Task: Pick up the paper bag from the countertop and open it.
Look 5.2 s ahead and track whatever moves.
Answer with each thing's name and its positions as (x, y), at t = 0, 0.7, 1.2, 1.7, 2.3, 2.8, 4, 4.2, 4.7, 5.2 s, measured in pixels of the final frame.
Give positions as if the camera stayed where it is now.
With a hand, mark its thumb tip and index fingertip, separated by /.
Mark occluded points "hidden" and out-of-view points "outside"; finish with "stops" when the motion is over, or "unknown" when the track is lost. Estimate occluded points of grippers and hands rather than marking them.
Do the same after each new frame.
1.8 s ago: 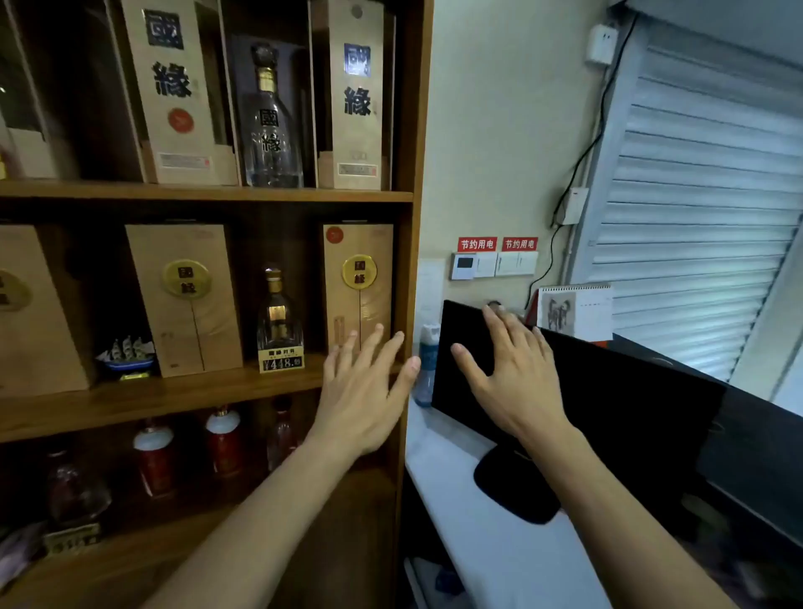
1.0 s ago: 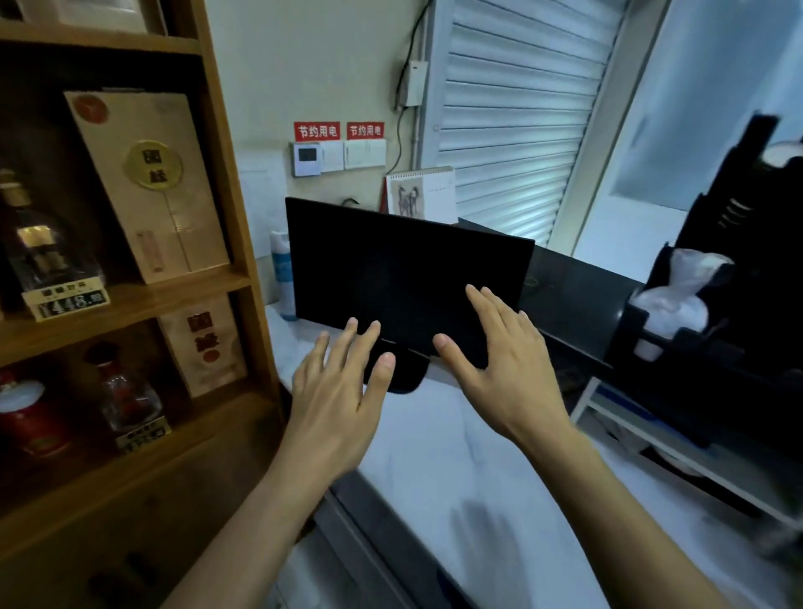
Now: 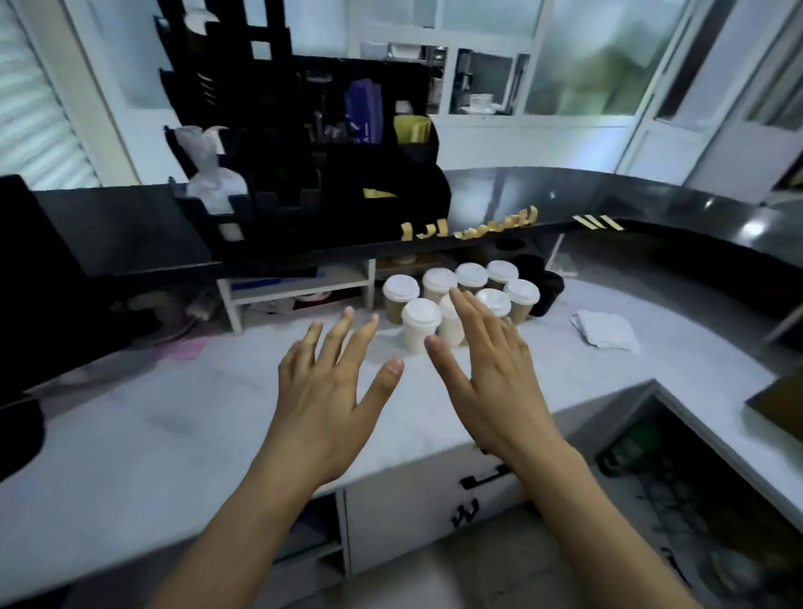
left hand: (392, 361)/(374, 309) outside/(802, 385) outside outside outside outside outside outside outside outside
right hand: (435, 339)/(455, 287) outside outside outside outside outside outside outside outside outside

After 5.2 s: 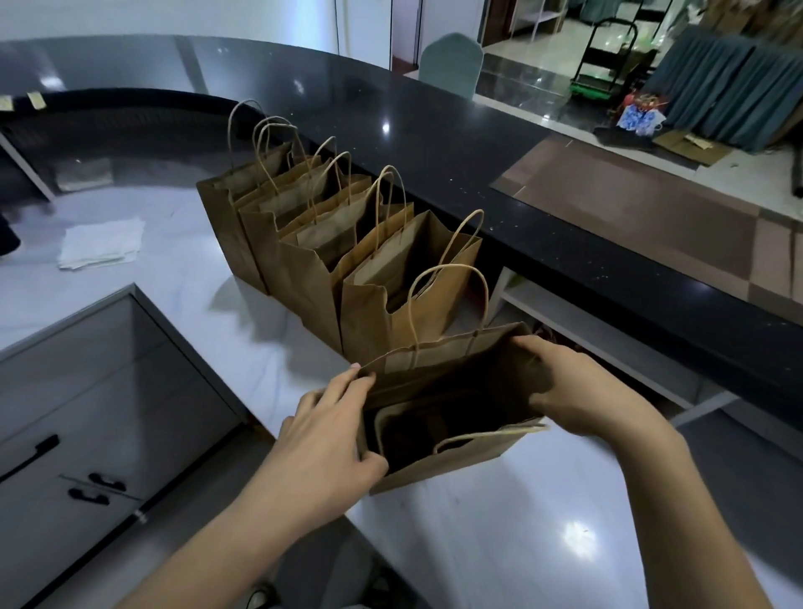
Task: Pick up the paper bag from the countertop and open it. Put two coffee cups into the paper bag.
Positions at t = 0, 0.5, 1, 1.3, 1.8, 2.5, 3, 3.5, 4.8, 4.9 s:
brown paper bag: (445, 408) (402, 429) (289, 429) (169, 428) outside outside outside outside outside outside
left hand: (377, 442)/(375, 356) (324, 477)/(311, 371) (178, 498)/(147, 392) (11, 518)/outside outside outside outside outside outside outside
right hand: (536, 396)/(511, 333) (485, 423)/(460, 353) (359, 407)/(328, 340) (226, 394)/(185, 327) (16, 395)/outside outside outside outside outside outside

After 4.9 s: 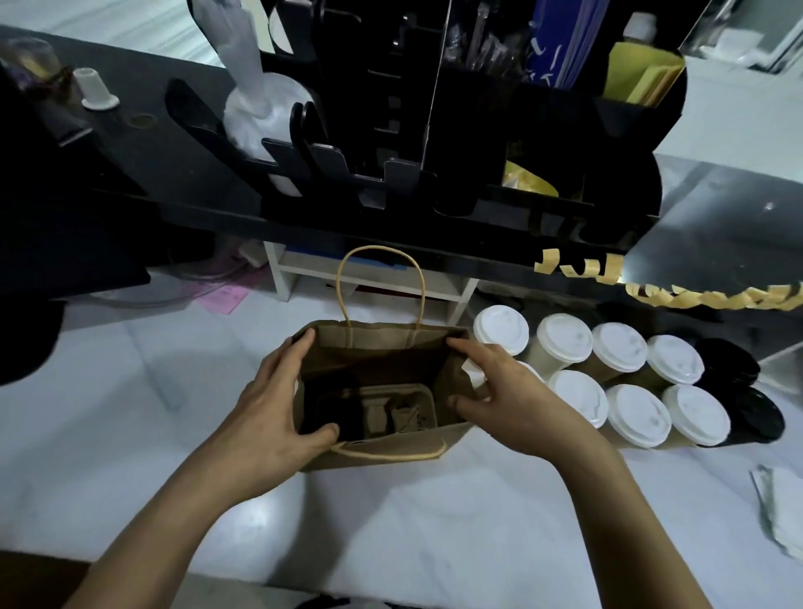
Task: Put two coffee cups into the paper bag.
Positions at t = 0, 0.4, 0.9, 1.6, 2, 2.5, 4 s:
brown paper bag: (381, 396) (397, 398) (405, 403) stops
white lidded coffee cup: (522, 374) (522, 374) (503, 393) (539, 314) (470, 317) (378, 395) (352, 415)
left hand: (337, 425)/(311, 324) (340, 427)/(312, 327) (347, 430)/(317, 330) (367, 436)/(320, 332) (368, 440)/(316, 331) (371, 447)/(316, 330) (372, 438)/(317, 328)
right hand: (453, 392)/(446, 330) (502, 356)/(503, 332) (489, 402)/(524, 357) (525, 335)/(571, 261) (467, 364)/(482, 265) (386, 426)/(366, 350) (354, 420)/(336, 366)

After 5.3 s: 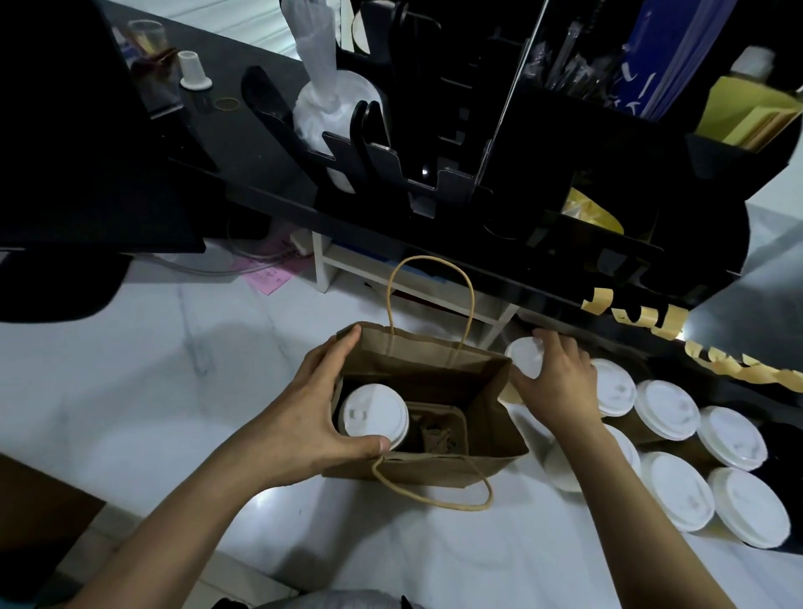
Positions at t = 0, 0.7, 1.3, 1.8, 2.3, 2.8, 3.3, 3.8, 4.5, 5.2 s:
brown coffee cup with white lid: (523, 364) (526, 352) (541, 310) (446, 398) (460, 392) (459, 413) (456, 417) (452, 427) (448, 435) (499, 455)
left hand: (387, 446)/(360, 323) (389, 451)/(360, 325) (388, 451)/(358, 325) (391, 452)/(361, 325) (392, 453)/(360, 326) (394, 457)/(361, 326) (391, 459)/(359, 329) (391, 462)/(359, 332) (391, 468)/(362, 336) (430, 474)/(408, 342)
right hand: (510, 367)/(537, 337) (504, 358)/(552, 322) (516, 338)/(583, 253) (426, 420)/(456, 338) (441, 419)/(465, 347) (455, 444)/(455, 365) (453, 449)/(451, 366) (454, 452)/(449, 382) (444, 447)/(437, 384) (558, 434)/(560, 398)

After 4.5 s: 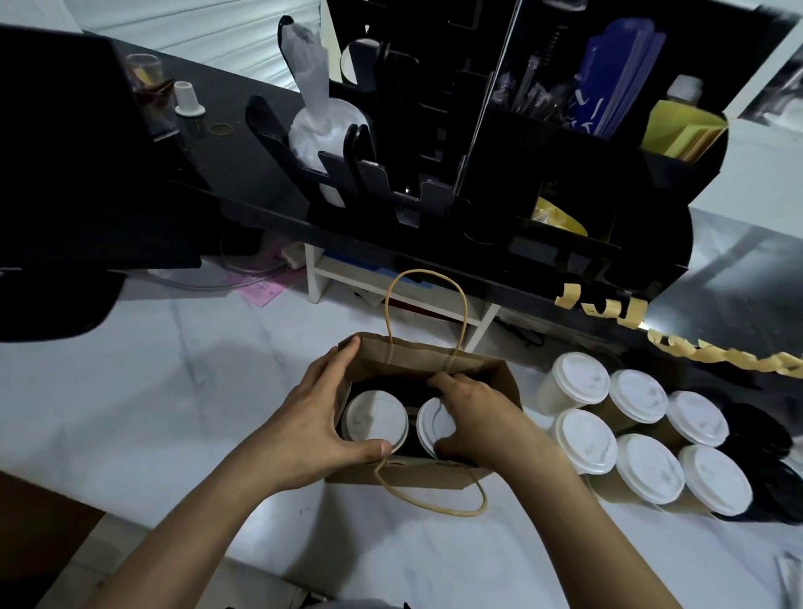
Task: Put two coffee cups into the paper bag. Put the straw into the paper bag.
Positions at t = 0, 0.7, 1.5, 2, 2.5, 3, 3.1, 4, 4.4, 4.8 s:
brown coffee cup with white lid: (440, 427) (503, 443) stops
black wrapped straw: hidden hidden hidden hidden hidden hidden hidden (574, 53) (594, 36) (572, 53)
left hand: (390, 450)/(358, 332) (426, 454)/(400, 337) (462, 351)/(465, 320) (574, 208)/(586, 173) (602, 112)/(610, 80) (578, 100)/(575, 79) (570, 108)/(571, 85) (578, 107)/(579, 71) (585, 87)/(588, 53) (581, 84)/(586, 53)
right hand: (437, 435)/(427, 379) (538, 413)/(539, 382) (572, 359)/(571, 324) (623, 226)/(620, 199) (617, 127)/(612, 110) (573, 92)/(568, 81) (564, 90)/(556, 73) (602, 25)/(600, 19) (626, 3)/outside outside

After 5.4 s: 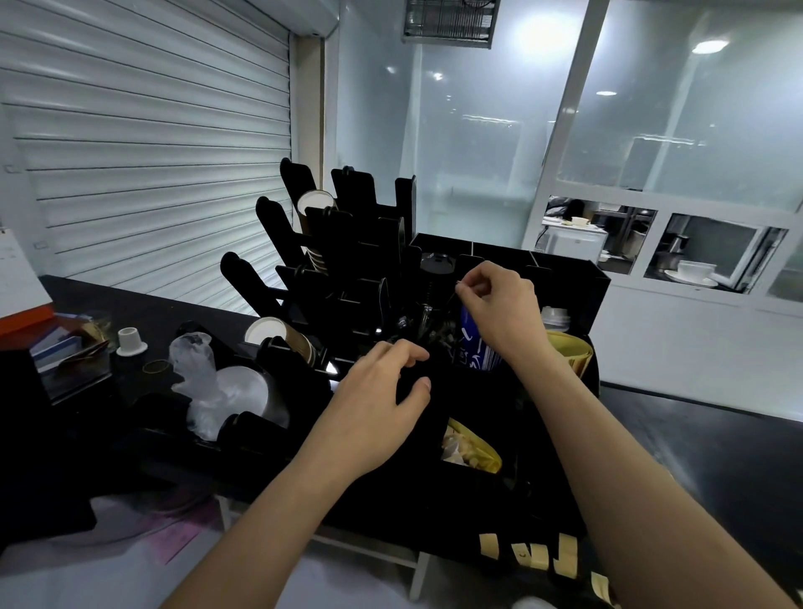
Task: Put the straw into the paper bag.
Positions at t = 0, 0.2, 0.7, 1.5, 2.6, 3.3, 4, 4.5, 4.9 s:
black wrapped straw: (442, 324) (449, 321) (467, 308) (469, 440) outside outside hidden hidden hidden
left hand: (428, 375)/(432, 350) (429, 373)/(433, 348) (436, 360)/(430, 298) (433, 492)/(446, 479) outside outside outside outside outside
right hand: (463, 284)/(463, 286) (476, 277)/(470, 276) (522, 260)/(517, 255) (513, 388)/(510, 364) outside outside outside outside outside

